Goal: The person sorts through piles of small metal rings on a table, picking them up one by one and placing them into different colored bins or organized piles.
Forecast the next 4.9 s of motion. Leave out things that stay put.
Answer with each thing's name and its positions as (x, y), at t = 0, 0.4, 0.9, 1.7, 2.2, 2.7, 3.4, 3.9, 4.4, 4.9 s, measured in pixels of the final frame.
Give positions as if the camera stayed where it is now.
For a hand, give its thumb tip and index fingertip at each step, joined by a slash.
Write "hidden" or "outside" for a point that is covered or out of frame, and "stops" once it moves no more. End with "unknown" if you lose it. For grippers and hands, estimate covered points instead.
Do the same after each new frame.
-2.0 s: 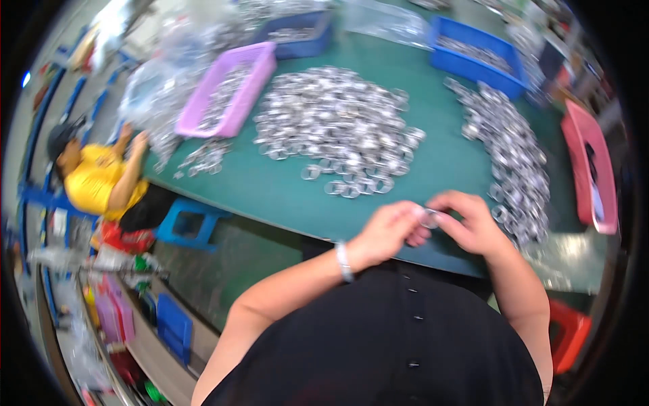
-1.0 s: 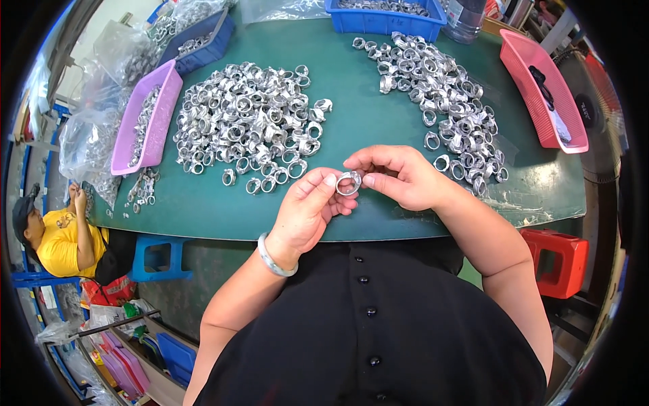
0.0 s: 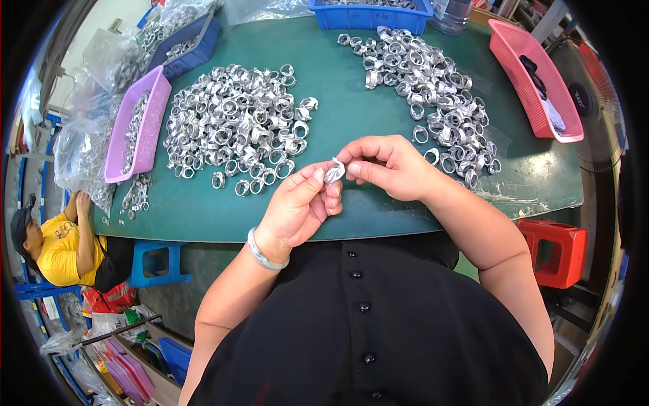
silver metal ring: (335, 172) (332, 170) (334, 168) (264, 138) (248, 144) (228, 151) hidden hidden hidden hidden
silver metal ring: (371, 79) (371, 79) (371, 79) (373, 80) (370, 84) (348, 128) (341, 141) (343, 150) (338, 153) (325, 156)
left hand: (321, 169)/(337, 165) (319, 166)/(337, 165) (318, 161)/(336, 173) (268, 143)/(260, 131) (256, 143)/(258, 137) (232, 150)/(229, 143) (304, 146)/(313, 144) (346, 169)/(336, 149) (339, 169)/(334, 124) (317, 172)/(323, 135)
right hand: (350, 170)/(338, 163) (349, 171)/(339, 162) (347, 167)/(344, 163) (394, 97)/(383, 85) (383, 90)/(379, 86) (365, 135)/(367, 131) (355, 153)/(344, 109) (356, 158)/(343, 121) (355, 166)/(339, 125) (379, 124)/(372, 108)

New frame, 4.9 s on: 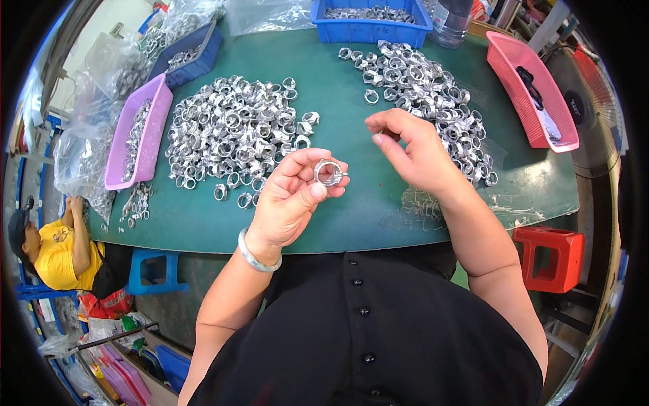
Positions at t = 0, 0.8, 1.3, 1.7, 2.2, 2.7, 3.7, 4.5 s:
silver metal ring: (329, 173) (319, 169) (312, 165) (289, 149) hidden hidden hidden hidden
silver metal ring: hidden hidden hidden (417, 152) (377, 150) (362, 162) (351, 165) (348, 166)
left hand: (320, 187)/(325, 151) (310, 177)/(319, 155) (291, 166)/(318, 165) (270, 150)/(291, 148) (312, 163)/(306, 142) (349, 170)/(354, 160) (349, 177)/(331, 138) (350, 181)/(322, 131)
right hand: (379, 139)/(372, 124) (422, 149)/(410, 143) (418, 150)/(409, 142) (426, 150)/(421, 142) (381, 161)/(365, 124) (364, 177)/(357, 136) (364, 175)/(356, 141) (368, 165)/(356, 140)

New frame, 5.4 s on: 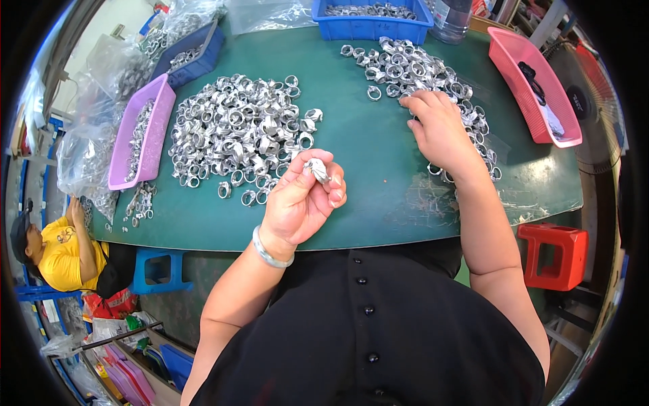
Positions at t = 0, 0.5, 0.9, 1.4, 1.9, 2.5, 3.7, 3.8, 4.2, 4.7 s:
silver metal ring: (317, 170) (299, 175) (289, 173) hidden hidden hidden hidden hidden hidden hidden
silver metal ring: (374, 92) (374, 92) (376, 102) (355, 127) (335, 157) (337, 161) (332, 167) (332, 168) (332, 169) (327, 170)
left hand: (309, 168)/(324, 151) (295, 172)/(311, 161) (287, 169)/(301, 164) (261, 141)/(251, 125) (334, 170)/(333, 145) (329, 171)/(332, 151) (335, 176)/(329, 153) (335, 176)/(330, 153) (333, 176)/(339, 148) (317, 170)/(330, 143)
right hand: (414, 122)/(406, 103) (398, 108)/(382, 92) (397, 112)/(386, 108) (370, 140)/(365, 135) (346, 170)/(348, 147) (346, 177)/(345, 134) (348, 178)/(346, 154) (348, 179)/(347, 159) (347, 181)/(351, 171) (354, 169)/(358, 165)

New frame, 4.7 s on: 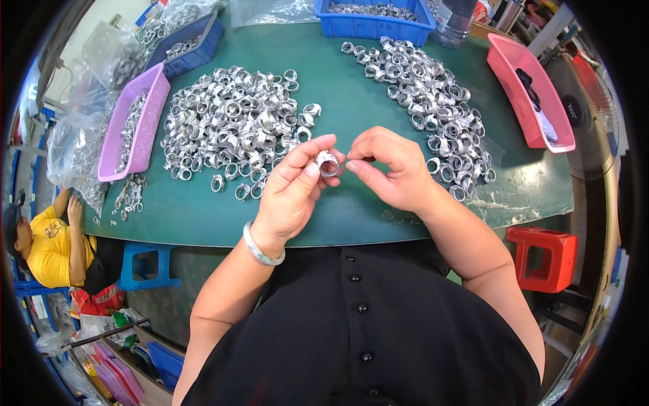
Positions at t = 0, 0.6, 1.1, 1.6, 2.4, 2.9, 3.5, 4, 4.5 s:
silver metal ring: (347, 47) (347, 47) (347, 47) (347, 47) (353, 47) (360, 124) (362, 156) (365, 160) (358, 163)
left hand: (316, 164)/(330, 138) (306, 160)/(326, 138) (254, 132)/(253, 112) (266, 141)/(263, 116) (285, 166)/(282, 138) (290, 187)/(289, 161) (338, 190)/(334, 162) (362, 175)/(356, 151) (339, 154)/(353, 166)
right hand: (353, 164)/(358, 160) (376, 138)/(377, 133) (406, 107)/(403, 88) (372, 91)/(363, 64) (358, 62)/(347, 47) (373, 136)/(361, 122) (371, 168)/(364, 149) (374, 171)/(366, 152) (370, 173)/(361, 152)

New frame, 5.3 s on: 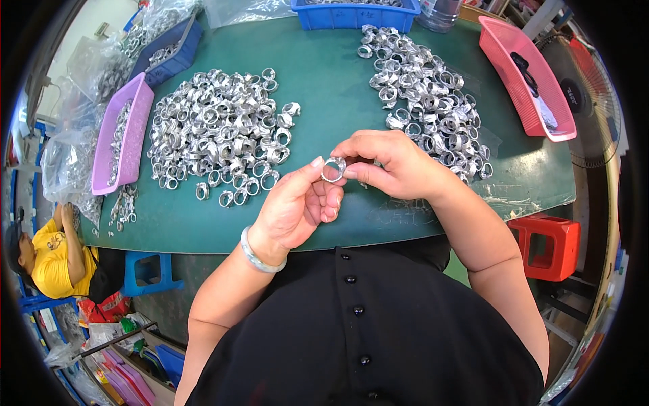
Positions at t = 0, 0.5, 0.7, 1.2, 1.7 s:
left hand: (314, 157)/(337, 176) (313, 159)/(338, 179) (313, 159)/(338, 179) (314, 158)/(331, 182) (310, 156)/(320, 182)

